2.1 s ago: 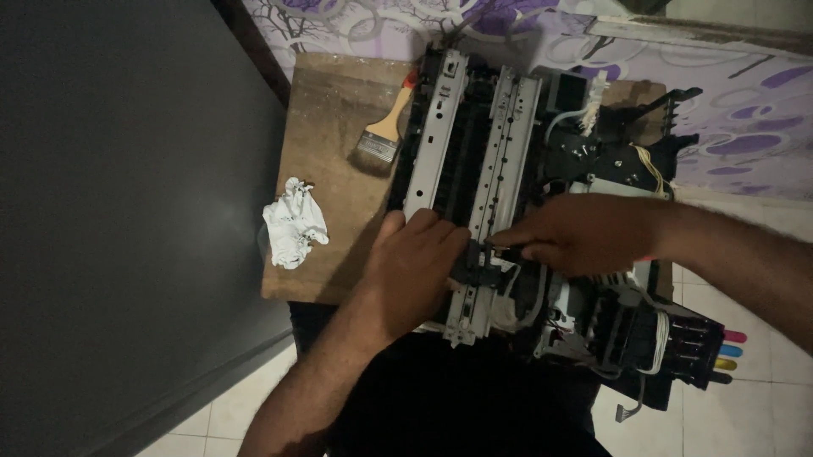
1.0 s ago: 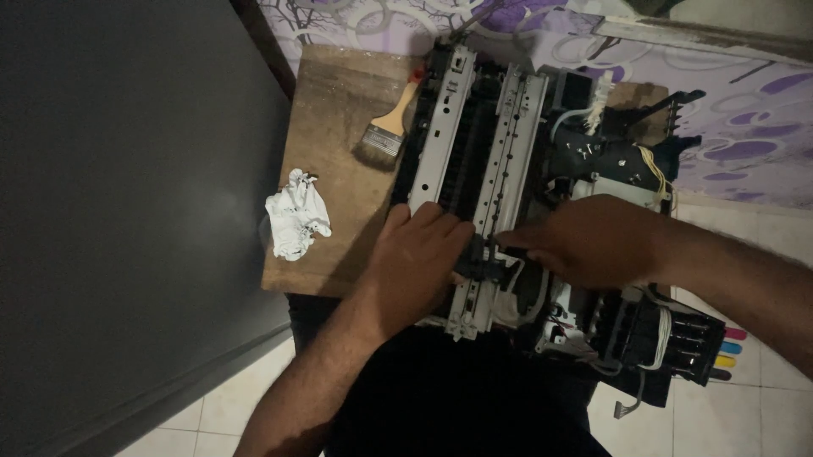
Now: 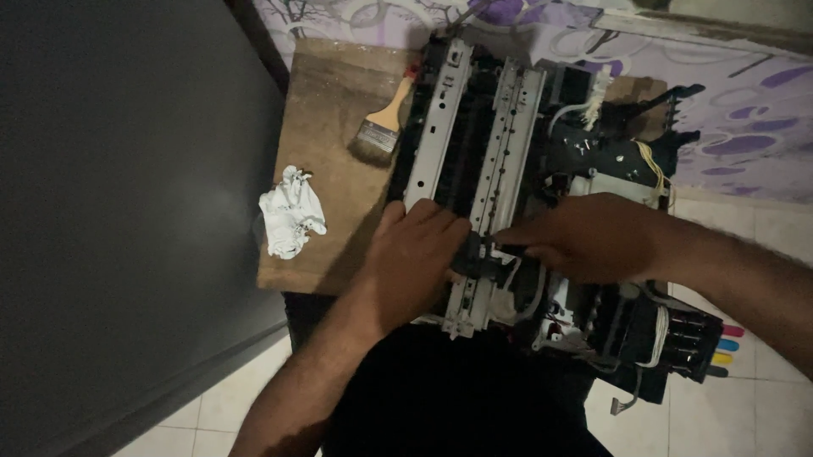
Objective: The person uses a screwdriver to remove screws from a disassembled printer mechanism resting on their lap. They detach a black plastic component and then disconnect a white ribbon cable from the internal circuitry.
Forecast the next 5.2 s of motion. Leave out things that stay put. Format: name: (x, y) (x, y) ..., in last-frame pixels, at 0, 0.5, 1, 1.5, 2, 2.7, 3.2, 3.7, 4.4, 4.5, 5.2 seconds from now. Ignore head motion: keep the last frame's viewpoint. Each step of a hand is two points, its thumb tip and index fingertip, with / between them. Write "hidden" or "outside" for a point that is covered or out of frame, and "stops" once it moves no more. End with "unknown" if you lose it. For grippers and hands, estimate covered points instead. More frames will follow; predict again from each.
black plastic cover: (473, 258) (474, 259) (478, 264) (483, 258) (489, 256) (490, 256) (487, 254) (482, 255) (478, 260) stops
left hand: (460, 274)/(468, 228) (456, 278)/(468, 227) (465, 283)/(477, 233) (484, 279)/(489, 231) (496, 282)/(501, 230) (492, 282)/(504, 228) (489, 287)/(506, 226) (484, 284)/(497, 229) (463, 278)/(483, 230) (463, 277)/(480, 230) (466, 278)/(475, 231)
right hand: (531, 253)/(495, 239) (526, 249)/(491, 235) (529, 254)/(512, 245) (521, 251)/(527, 253) (511, 243)/(519, 249) (519, 261)/(530, 262) (516, 259)/(527, 259) (517, 271)/(532, 270) (542, 265)/(528, 260) (532, 260)/(512, 250) (525, 266)/(516, 254)

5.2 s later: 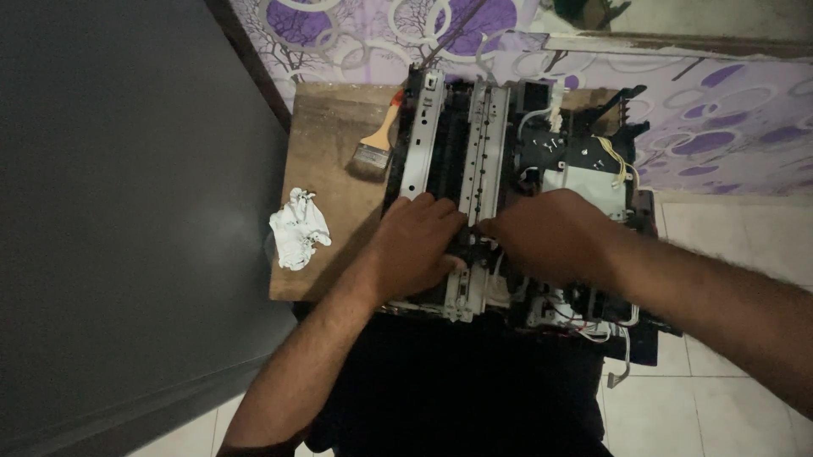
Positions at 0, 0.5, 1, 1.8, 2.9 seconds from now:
black and red screwdriver: hidden (525, 220) outside (576, 365) (415, 369)
black plastic cover: (465, 248) (461, 247) (566, 204) (592, 202) (592, 202)
left hand: (458, 266)/(461, 223) (458, 272)/(466, 219) (568, 234)/(569, 182) (574, 399)/(583, 320) (414, 383)/(435, 344)
right hand: (507, 244)/(499, 238) (548, 238)/(514, 217) outside (719, 334)/(696, 273) (457, 366)/(460, 355)

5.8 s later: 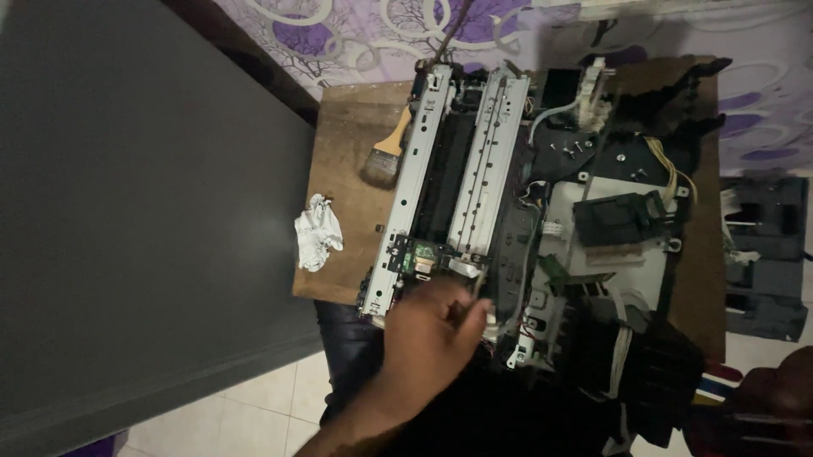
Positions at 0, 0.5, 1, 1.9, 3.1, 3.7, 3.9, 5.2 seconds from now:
black and red screwdriver: hidden hidden hidden (396, 373) (453, 285) (433, 262) (431, 262) (442, 265)
left hand: (481, 304)/(464, 320) (422, 291)/(418, 288) (416, 349)/(425, 327) (329, 374)/(356, 337) (393, 280)/(392, 250) (395, 273)/(394, 249) (395, 272)/(392, 249) (400, 273)/(404, 253)

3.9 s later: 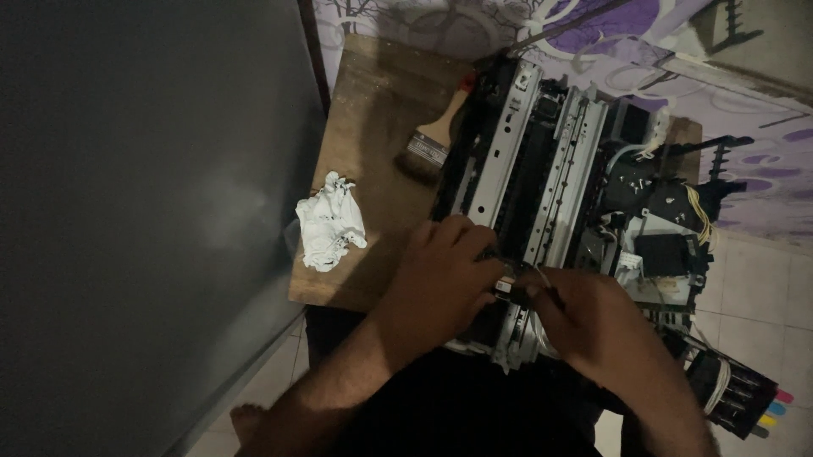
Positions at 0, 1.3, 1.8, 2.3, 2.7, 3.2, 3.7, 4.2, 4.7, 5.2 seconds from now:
black and red screwdriver: (554, 297) (546, 296) (595, 324) (553, 304) (644, 420) (631, 377) (567, 368) (565, 359) (558, 357) (554, 351)
left hand: (488, 298)/(496, 274) (489, 300)/(501, 279) (489, 302)/(502, 274) (491, 305)/(509, 271) outside/(586, 419) (613, 441)/(625, 360) (483, 320)/(490, 275) (486, 310)/(505, 276) (487, 305)/(510, 275) (498, 294)/(515, 279)
right hand: (530, 287)/(544, 324) (532, 294)/(543, 320) (590, 293)/(558, 284) (558, 299)/(530, 287) (701, 322)/(645, 318) (599, 383)/(614, 305) (552, 390)/(541, 318) (550, 376)/(530, 314) (554, 389)/(535, 317) (558, 376)/(545, 313)

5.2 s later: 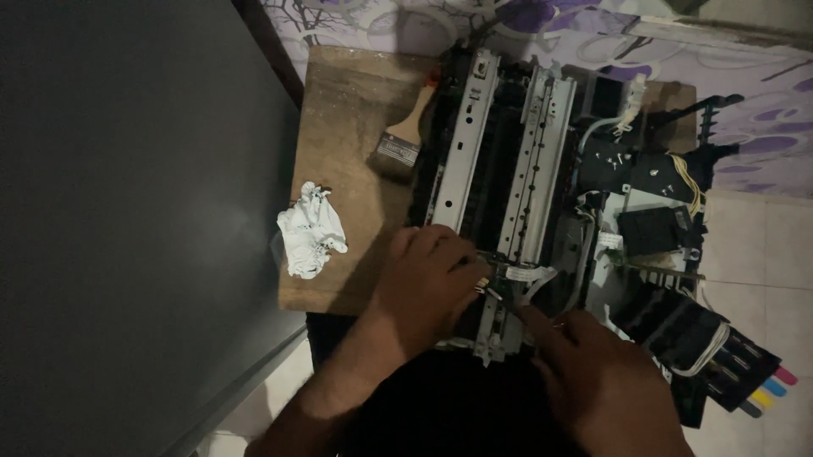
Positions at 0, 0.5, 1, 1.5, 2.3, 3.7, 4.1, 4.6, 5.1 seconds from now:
black and red screwdriver: (536, 340) (593, 369) (509, 267) (498, 269) (588, 237) outside (617, 371) (566, 345) (561, 401)
small green circuit board with white ribbon cable: (486, 273) (486, 267) (482, 267) (480, 265) hidden (632, 216) stops
left hand: (474, 287)/(486, 270) (472, 306)/(479, 287) (465, 331)/(479, 294) (472, 334)/(479, 292) (454, 328)/(467, 284) (451, 314)/(459, 284) (476, 320)/(491, 284) (517, 330)/(522, 306) (589, 435)/(599, 348)
right hand: (543, 366)/(524, 303) (568, 386)/(567, 331) (519, 306)/(524, 280) (502, 288)/(514, 287) (566, 260)/(586, 264) outside/(790, 288) (584, 388)/(603, 294) (563, 343)/(569, 268) (569, 346)/(552, 282)

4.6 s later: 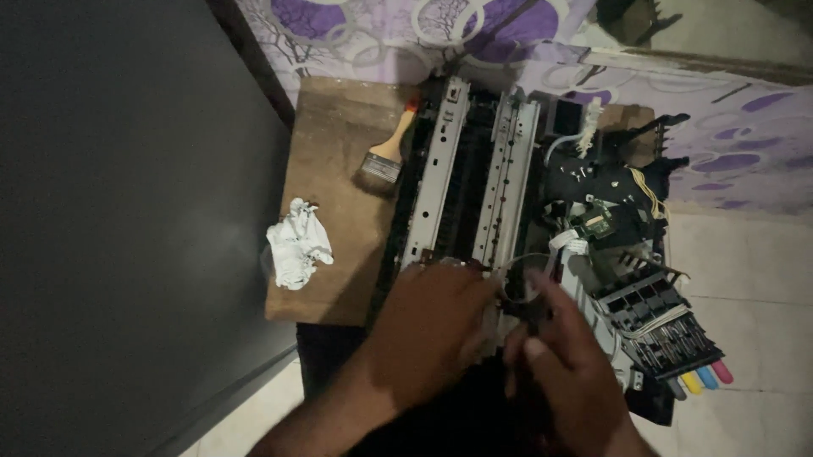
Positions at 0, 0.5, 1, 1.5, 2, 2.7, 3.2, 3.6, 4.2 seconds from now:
black and red screwdriver: (533, 343) (527, 394) (527, 393) (498, 395) (501, 391) (485, 379) (490, 387) (519, 366) (372, 325)
left hand: (487, 330)/(491, 307) (548, 419)/(556, 339) (523, 395)/(522, 356) (437, 307)/(462, 248) (480, 277)/(487, 277) (482, 278)/(492, 270) (478, 256)/(485, 252) (327, 234)/(324, 219) (372, 361)/(356, 267)
right hand: (528, 339)/(535, 272) (536, 343)/(521, 286) (525, 379)/(517, 344) (474, 377)/(473, 358) (481, 360)/(483, 347) (485, 350)/(475, 331) (532, 336)/(492, 318) (507, 329)/(497, 313) (385, 334)/(388, 287)

